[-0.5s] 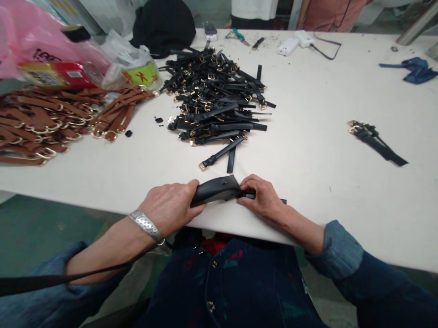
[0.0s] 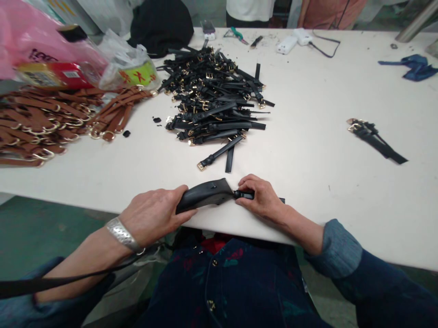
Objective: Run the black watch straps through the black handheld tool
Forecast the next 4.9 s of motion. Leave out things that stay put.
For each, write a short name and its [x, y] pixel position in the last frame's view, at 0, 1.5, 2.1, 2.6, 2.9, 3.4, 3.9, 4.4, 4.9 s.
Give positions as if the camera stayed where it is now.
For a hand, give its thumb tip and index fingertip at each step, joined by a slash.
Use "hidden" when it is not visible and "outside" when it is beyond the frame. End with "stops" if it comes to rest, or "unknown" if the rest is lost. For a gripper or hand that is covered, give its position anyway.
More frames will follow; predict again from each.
black handheld tool: [203, 195] [211, 193] [209, 198] [224, 192] [224, 192] [225, 192] [221, 192] [207, 194] [224, 183]
black watch strap: [248, 195] [261, 197] [244, 196] [243, 200] [242, 199] [245, 200] [249, 197] [248, 196] [243, 195]
left hand: [194, 207]/[182, 200] [198, 206]/[191, 205] [194, 208]/[186, 204] [211, 202]/[207, 195] unknown
right hand: [239, 200]/[239, 196] [240, 195]/[242, 198] [245, 190]/[245, 195] [250, 184]/[250, 190] [254, 188]/[250, 190] [253, 194]/[249, 194] stops

